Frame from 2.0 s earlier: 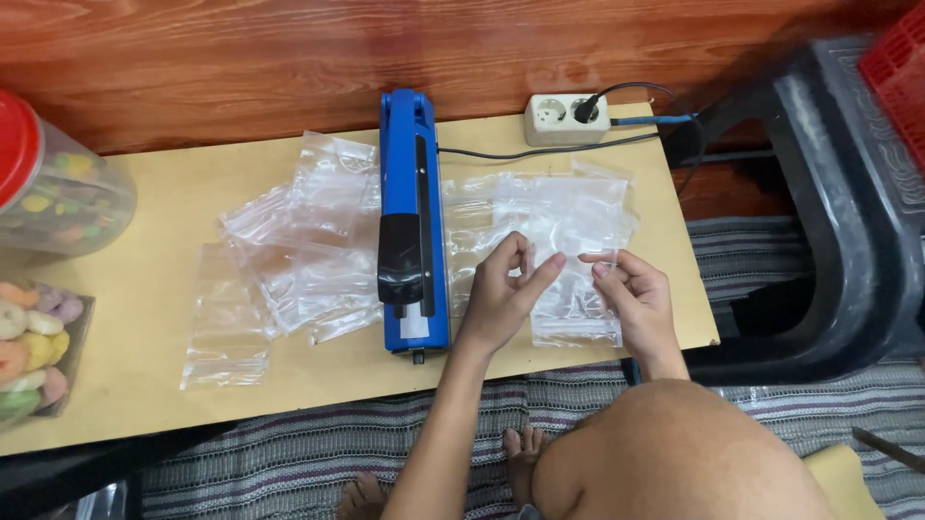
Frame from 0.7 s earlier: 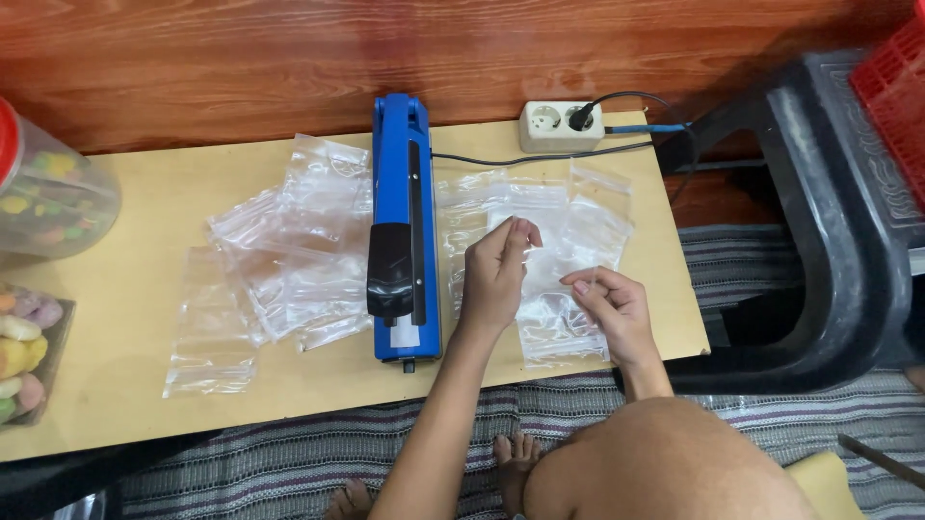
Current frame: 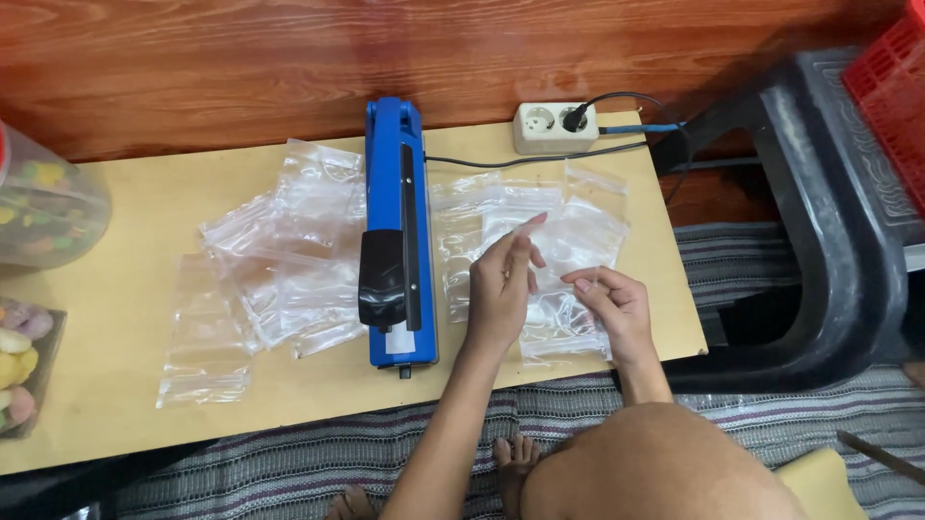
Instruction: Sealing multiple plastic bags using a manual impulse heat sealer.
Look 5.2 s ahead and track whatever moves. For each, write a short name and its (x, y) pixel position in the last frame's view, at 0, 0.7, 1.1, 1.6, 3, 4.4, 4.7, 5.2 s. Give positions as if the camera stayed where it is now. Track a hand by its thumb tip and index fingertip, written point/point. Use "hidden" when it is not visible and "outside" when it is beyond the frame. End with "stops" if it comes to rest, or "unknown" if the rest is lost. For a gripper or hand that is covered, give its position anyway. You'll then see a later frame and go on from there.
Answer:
large clear plastic zip bag: (556, 285) (568, 283) (567, 279) (538, 271) (474, 194) (523, 203) (549, 211) (518, 221)
left hand: (522, 235)/(552, 234) (536, 256)/(565, 273) (533, 265)/(550, 288) (504, 252)/(518, 276) (493, 252)/(508, 272) (571, 275)/(541, 208) (569, 274)/(542, 218) (581, 293)/(565, 194)
right hand: (581, 282)/(570, 278) (588, 271)/(577, 268) (591, 271)/(578, 267) (587, 285)/(569, 261) (560, 288)/(563, 259) (581, 327)/(552, 239) (604, 326)/(550, 238) (645, 338)/(539, 243)

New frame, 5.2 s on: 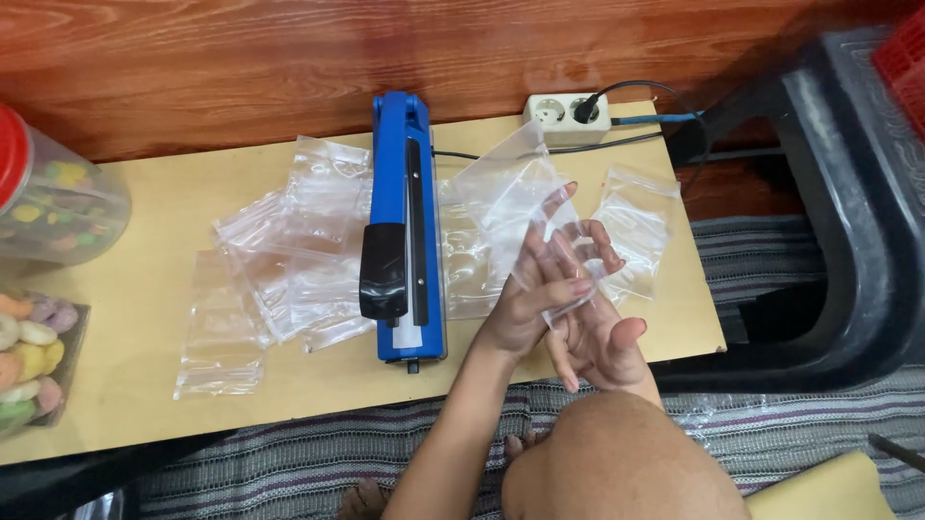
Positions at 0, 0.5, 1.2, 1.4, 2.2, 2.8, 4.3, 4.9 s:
large clear plastic zip bag: (523, 214) (549, 232) (559, 242) (552, 259) (544, 309) (524, 299) (436, 295) (425, 297)
left hand: (588, 287)/(572, 186) (579, 287)/(574, 189) (509, 235)/(523, 178) (518, 233)/(544, 190) (494, 252)/(554, 231) (486, 264)/(530, 277) (371, 174)/(375, 244) (380, 204)/(377, 246)
right hand: (652, 333)/(545, 236) (662, 328)/(582, 240) (704, 354)/(574, 281) (708, 299)/(655, 323) (591, 298)/(595, 254) (551, 251)/(543, 248) (459, 254)/(464, 247) (457, 256)/(458, 252)

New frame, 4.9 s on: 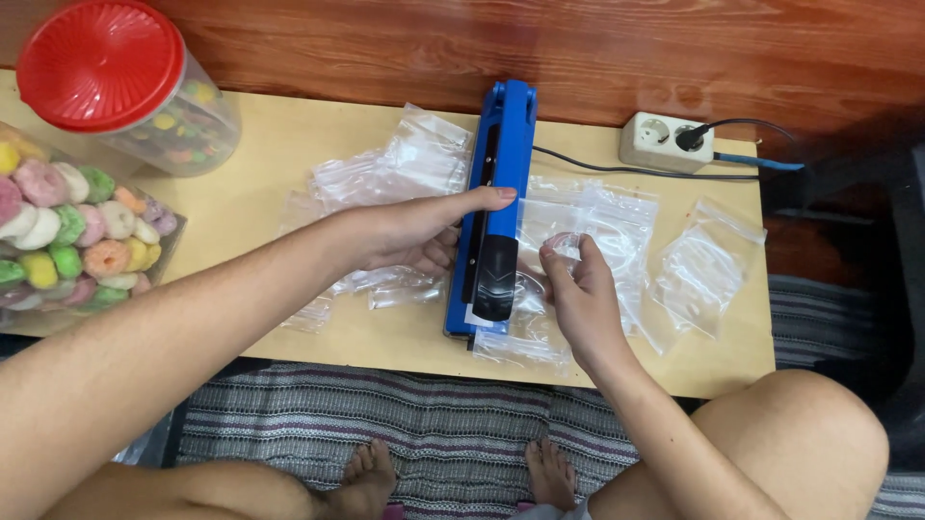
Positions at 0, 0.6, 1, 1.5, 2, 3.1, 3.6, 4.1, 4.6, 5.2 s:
left hand: (537, 187)/(481, 226) (530, 217)/(481, 234) (528, 218)/(482, 237) (532, 286)/(492, 237) (543, 285)/(492, 230) (535, 289)/(486, 230) (533, 287)/(481, 226) (532, 290)/(481, 228) (488, 142)/(484, 244) (457, 172)/(459, 224)
right hand: (547, 252)/(545, 248) (547, 253)/(567, 239) (510, 274)/(537, 269) (492, 296)/(517, 324) (491, 295)/(513, 325) (518, 299)/(522, 314) (559, 267)/(587, 253) (555, 268)/(566, 265) (554, 267)/(566, 265) (565, 276)/(566, 259)

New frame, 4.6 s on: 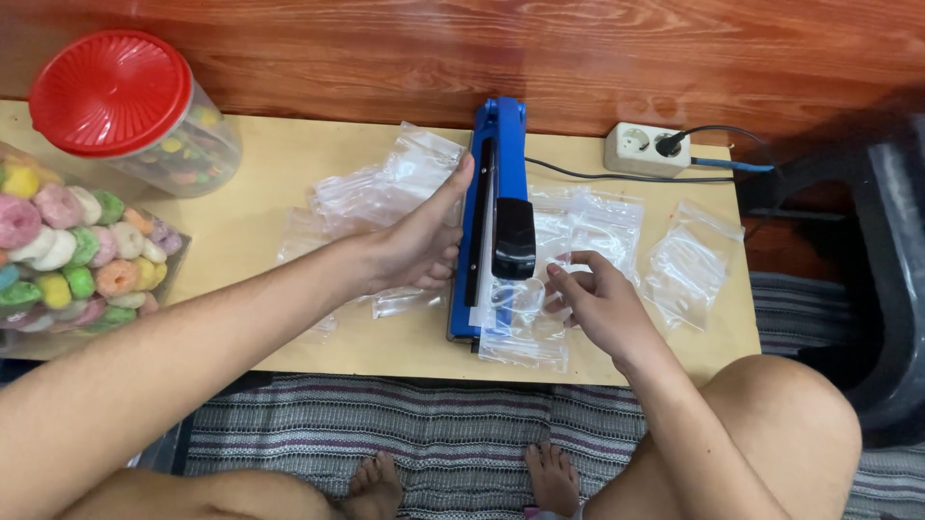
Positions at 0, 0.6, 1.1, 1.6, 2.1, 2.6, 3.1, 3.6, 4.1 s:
large clear plastic zip bag: (532, 289) (538, 293) (557, 285) (625, 290) (620, 296) (608, 287) (590, 282) (587, 290) (572, 278)
left hand: (486, 151)/(483, 247) (455, 181)/(456, 231) (463, 218)/(453, 233) (433, 149)/(426, 147) (478, 154)/(467, 160) (553, 439)/(592, 402) (579, 378)/(607, 350) (587, 383)/(604, 348) (585, 381)/(598, 345)
right hand: (549, 267)/(559, 265) (559, 275)/(558, 261) (587, 268)/(586, 259) (641, 279)/(638, 275) (627, 287)/(630, 281) (604, 285)/(622, 258) (629, 277)/(635, 260) (628, 268)/(674, 241) (633, 266)/(651, 249)

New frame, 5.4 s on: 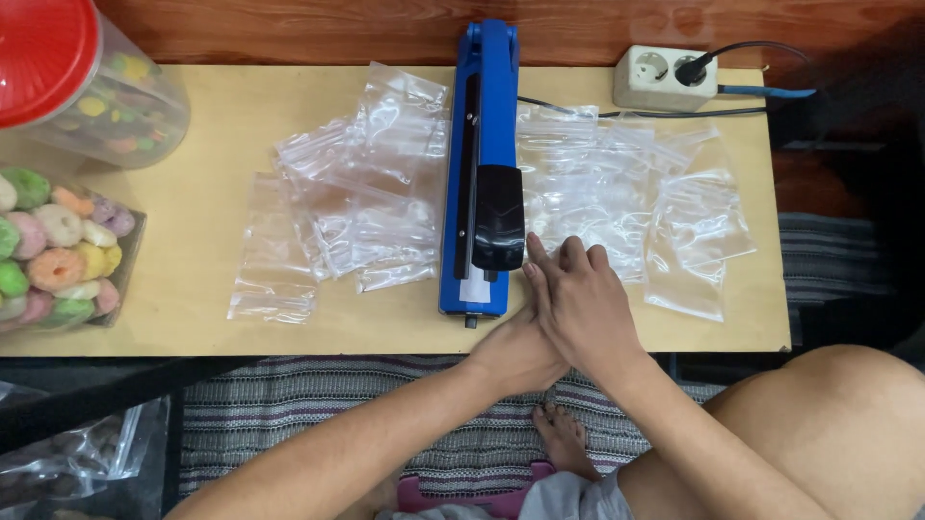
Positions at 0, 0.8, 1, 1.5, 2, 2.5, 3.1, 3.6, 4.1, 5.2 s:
left hand: (582, 350)/(574, 340) (578, 350)/(592, 317) (578, 352)/(597, 317) (578, 348)/(606, 314) (585, 383)/(600, 330) (580, 352)/(589, 308) (581, 350)/(569, 333) (575, 350)/(556, 350) (580, 357)/(557, 360) (571, 347)/(550, 352)
right hand: (529, 263)/(529, 243) (527, 234)/(531, 220) (528, 234)/(531, 216) (526, 223)/(531, 200) (770, 297)/(764, 294) (524, 262)/(537, 238) (520, 247)/(532, 221) (522, 229)/(546, 196) (516, 235)/(529, 202) (514, 256)/(516, 238)

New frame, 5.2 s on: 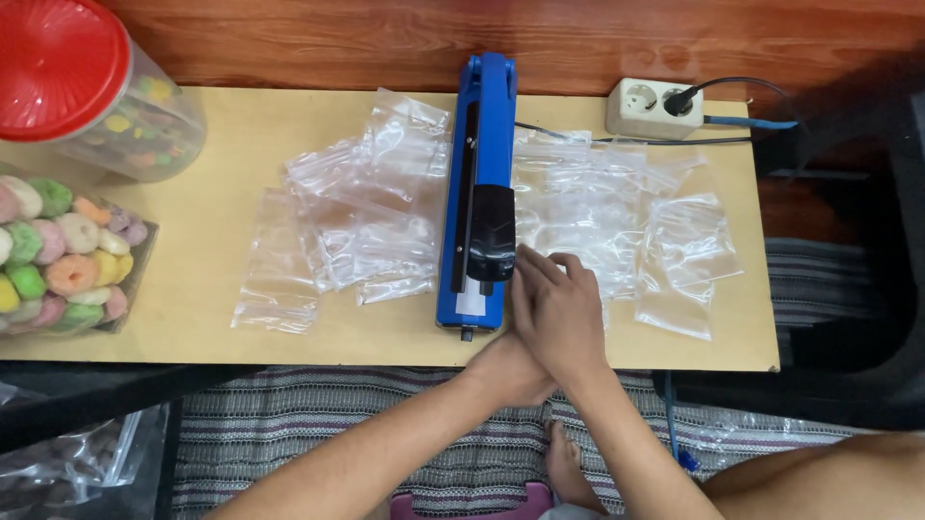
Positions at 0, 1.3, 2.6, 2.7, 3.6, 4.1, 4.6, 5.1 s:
large clear plastic zip bag: (572, 241) (575, 244) (571, 245) (579, 248) (606, 239) (602, 236) (619, 227) (617, 236)
left hand: (564, 364)/(544, 370) (561, 373)/(592, 332) (588, 384)/(604, 326) (586, 379)/(588, 324) (612, 298)/(622, 285) (641, 306)/(562, 239) (620, 289)/(607, 226) (648, 296)/(577, 225)
right hand: (510, 274)/(512, 257) (552, 277)/(562, 207) (576, 271)/(593, 207) (598, 309)/(606, 253) (624, 302)/(606, 291) (653, 307)/(631, 286) (614, 295)/(599, 274) (598, 290)/(604, 288)

